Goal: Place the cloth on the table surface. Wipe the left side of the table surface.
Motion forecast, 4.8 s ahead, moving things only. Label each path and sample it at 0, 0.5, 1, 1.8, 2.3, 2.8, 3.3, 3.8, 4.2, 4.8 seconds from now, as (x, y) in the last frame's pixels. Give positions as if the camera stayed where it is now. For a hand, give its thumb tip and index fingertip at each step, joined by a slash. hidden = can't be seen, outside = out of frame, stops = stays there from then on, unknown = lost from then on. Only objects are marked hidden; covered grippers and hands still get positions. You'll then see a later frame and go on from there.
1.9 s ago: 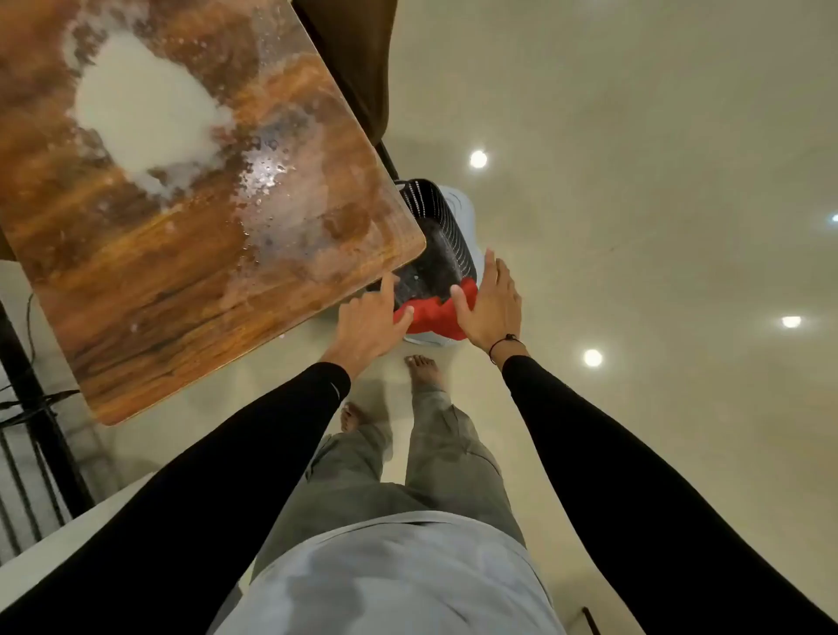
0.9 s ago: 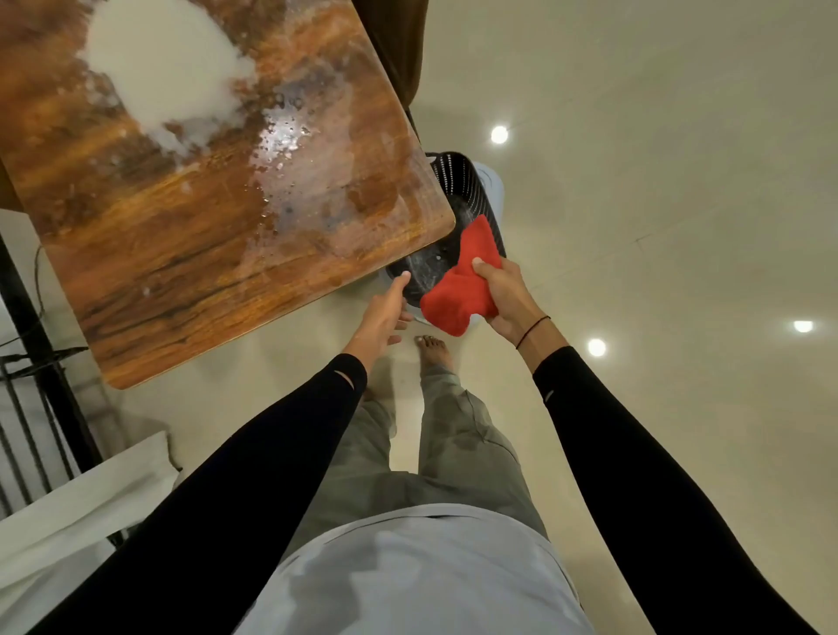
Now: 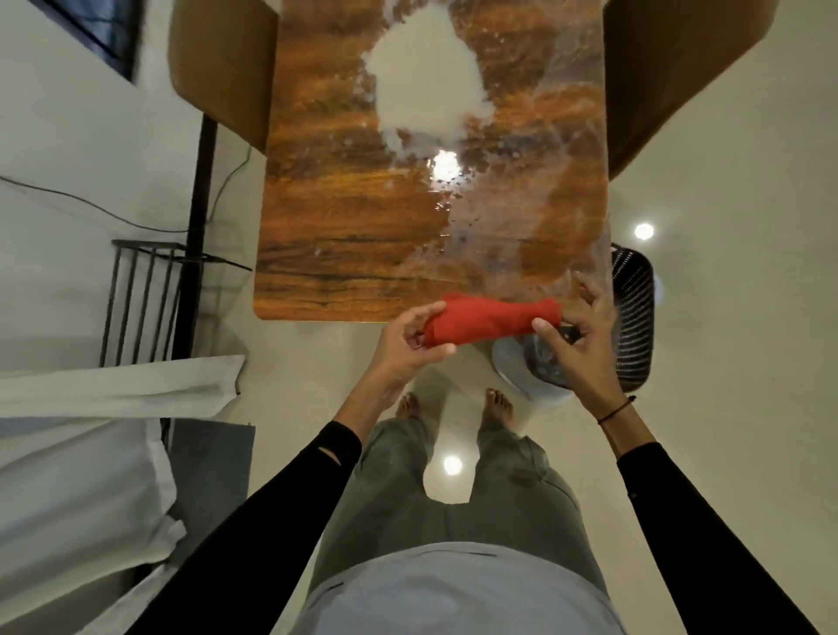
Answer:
red cloth: (490, 319) (393, 298) (329, 254) (303, 212) (290, 294) (280, 215) (293, 290) (346, 206) (349, 286) (379, 213)
left hand: (458, 354)/(443, 306) (360, 298)/(359, 294) (284, 242)/(281, 241) (226, 274)/(272, 277) (206, 281)/(262, 279) (211, 280)/(261, 276) (218, 262)/(258, 270) (289, 251)/(268, 232) (288, 251)/(266, 232) (330, 237)/(325, 215)
right hand: (532, 327)/(534, 321) (426, 273)/(436, 278) (353, 237)/(380, 226) (280, 220)/(285, 184) (273, 323)/(250, 301) (257, 221)/(252, 194) (279, 314)/(258, 294) (329, 205)/(335, 175) (330, 301)/(327, 267) (355, 221)/(357, 188)

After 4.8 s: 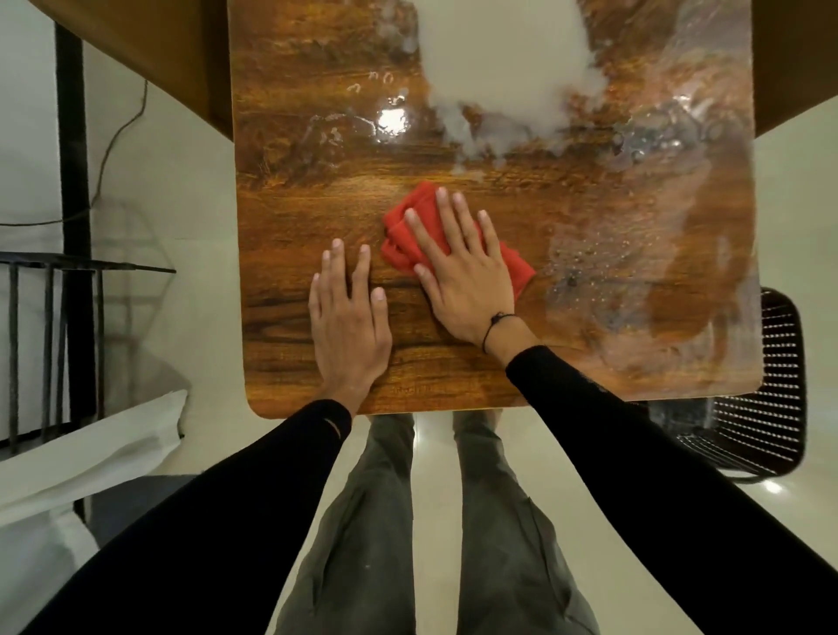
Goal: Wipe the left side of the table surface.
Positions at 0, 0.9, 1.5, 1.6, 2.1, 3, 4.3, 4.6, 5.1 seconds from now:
red cloth: (453, 247) (504, 225) (593, 274) (598, 242) (633, 298) (752, 245) (685, 336) (567, 361) (601, 352)
left hand: (373, 285)/(357, 246) (387, 283)/(358, 242) (487, 288)/(471, 242) (510, 277)/(499, 231) (511, 277)/(497, 226) (523, 282)/(514, 233) (527, 282)/(518, 232) (518, 276)/(516, 230) (513, 277)/(515, 234)
right hand: (415, 259)/(414, 206) (466, 237)/(464, 182) (555, 284)/(560, 231) (567, 236)/(588, 187) (595, 303)/(618, 251) (738, 232)/(778, 204) (658, 317)/(713, 314) (538, 375)/(564, 333) (575, 355)/(613, 332)

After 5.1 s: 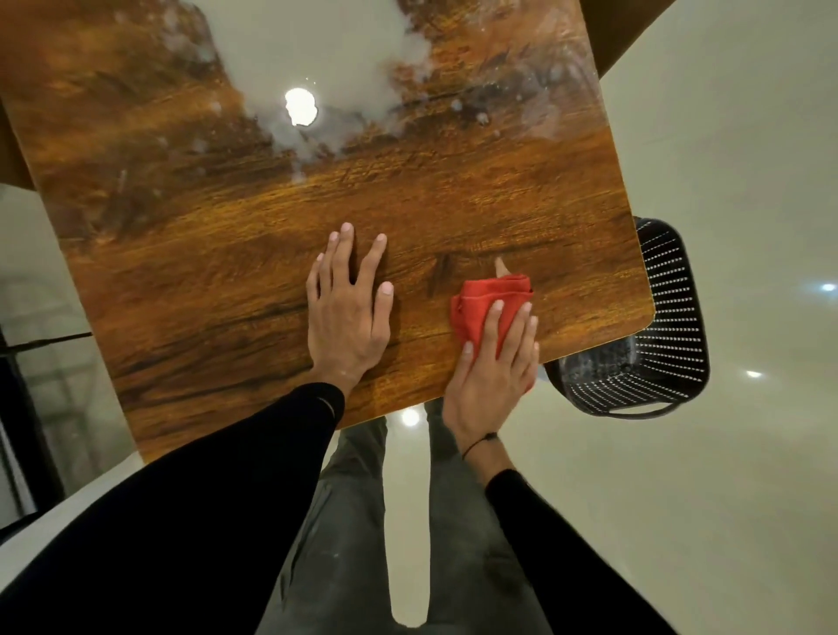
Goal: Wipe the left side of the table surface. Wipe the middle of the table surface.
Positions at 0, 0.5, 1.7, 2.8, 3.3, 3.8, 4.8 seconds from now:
red cloth: (495, 327) (329, 445) (687, 416) (795, 119) (717, 84) (561, 103) (554, 87)
left hand: (382, 278)/(374, 233) (278, 284)/(302, 284) (585, 426)/(598, 427) (702, 244)/(702, 241) (631, 259)/(626, 247) (588, 225)/(567, 227) (553, 249)/(522, 257)
right hand: (471, 337)/(502, 304) (347, 439)/(342, 428) (717, 399)/(679, 368) (822, 107)/(756, 101) (746, 83)/(679, 64) (598, 117)/(526, 105) (544, 137)/(497, 98)

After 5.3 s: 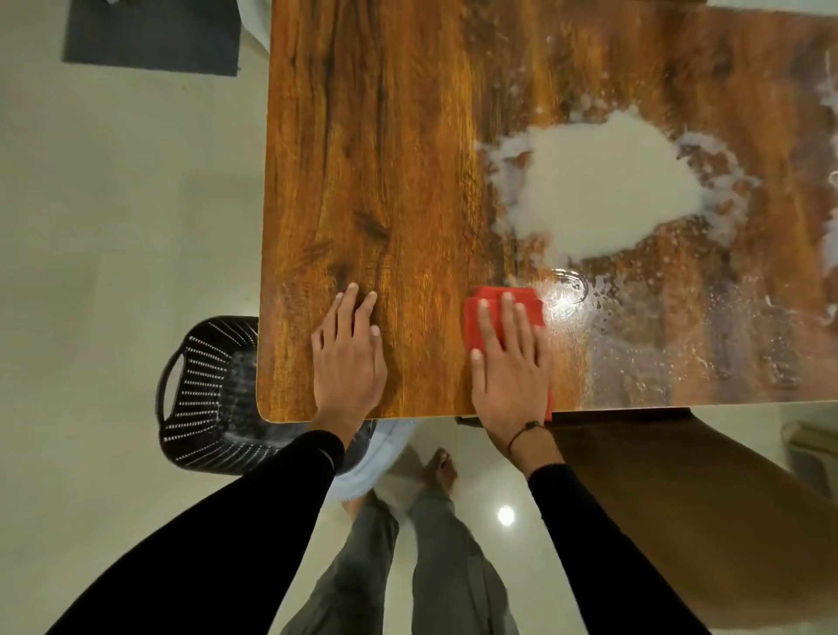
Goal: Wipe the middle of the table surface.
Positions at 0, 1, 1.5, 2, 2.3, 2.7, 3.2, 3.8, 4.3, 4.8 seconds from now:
red cloth: (507, 344) (454, 277) (448, 128) (465, 277) (475, 300) (478, 191) (517, 349) (623, 320) (566, 347) (694, 350)
left hand: (368, 326)/(366, 296) (375, 262)/(365, 239) (377, 260)/(359, 237) (377, 259)/(361, 236) (378, 258)/(362, 235) (382, 258)/(365, 234) (390, 262)/(376, 245) (484, 292)/(472, 259) stops
right hand: (479, 344)/(493, 297) (437, 315)/(404, 278) (421, 124)/(422, 80) (432, 286)/(439, 234) (442, 320)/(448, 267) (451, 189)/(453, 141) (492, 357)/(489, 305) (594, 316)/(603, 270) (530, 341)/(556, 292) (667, 341)/(683, 298)

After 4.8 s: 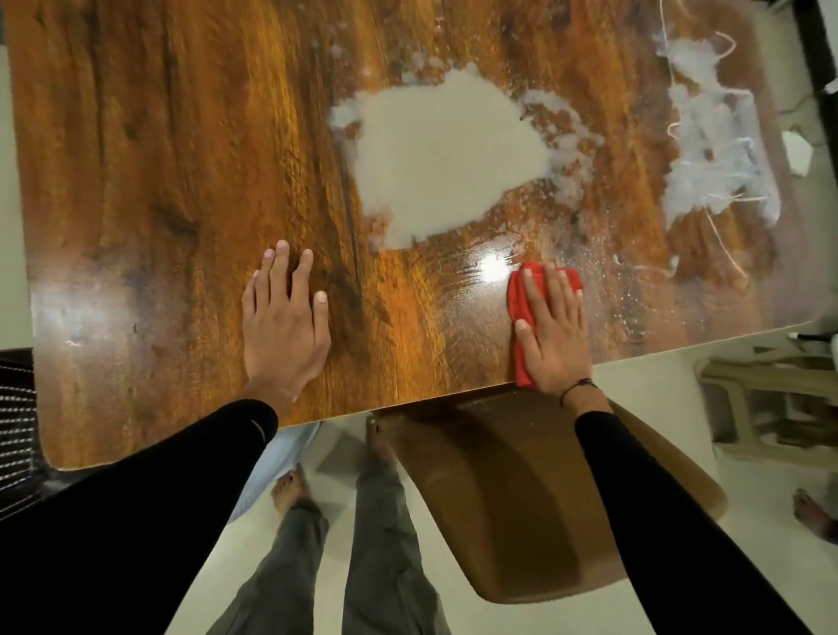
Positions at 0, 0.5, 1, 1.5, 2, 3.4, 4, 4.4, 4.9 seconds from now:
red cloth: (543, 319) (533, 311) (368, 310) (420, 202) (467, 251) (454, 185) (336, 108) (384, 36) (439, 150)
left hand: (315, 286)/(299, 248) (313, 286)/(299, 247) (303, 283)/(285, 246) (305, 286)/(283, 250) (301, 274)/(282, 247) (341, 218)/(310, 189) (344, 162)/(308, 141) (348, 166)/(315, 146) (365, 166)/(337, 142)
right hand: (518, 314)/(531, 267) (523, 290)/(572, 279) (344, 320)/(325, 266) (393, 200)/(393, 149) (438, 249)/(457, 199) (428, 183)/(436, 131) (312, 122)/(285, 72) (353, 21)/outside (410, 152)/(405, 98)

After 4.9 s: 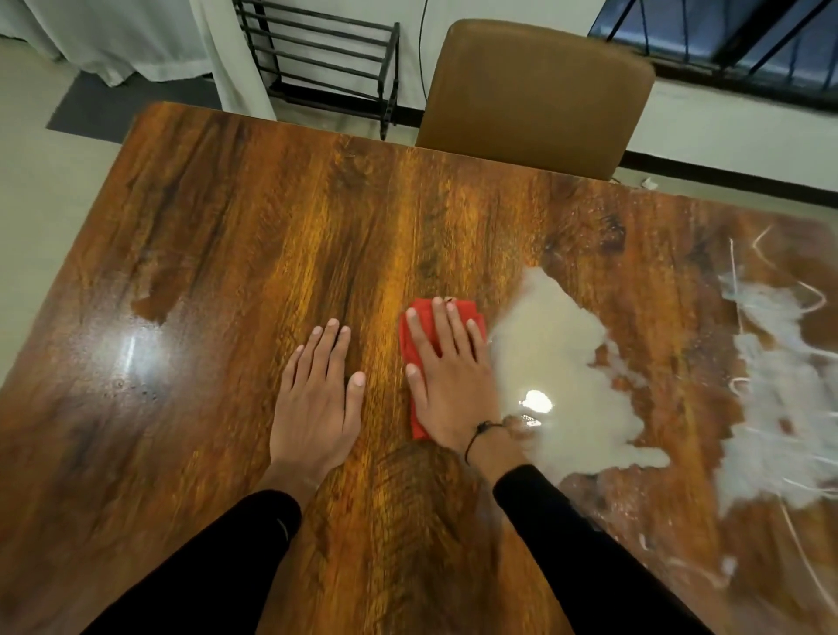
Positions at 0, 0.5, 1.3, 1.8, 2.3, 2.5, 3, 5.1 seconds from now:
red cloth: (443, 363) (462, 364) (505, 497) (470, 509) (515, 446) (467, 440) (573, 554) (590, 612)
left hand: (354, 369)/(339, 331) (353, 369)/(340, 330) (361, 396)/(346, 354) (411, 432)/(396, 386) (415, 432)/(397, 387) (416, 433)/(396, 387) (425, 448)/(397, 400) (517, 634)/(505, 579)
right hand: (411, 358)/(419, 304) (439, 372)/(423, 322) (484, 512)/(465, 454) (450, 533)/(431, 469) (489, 454)/(483, 395) (440, 457)/(432, 396) (543, 549)/(549, 483) (620, 632)/(612, 526)

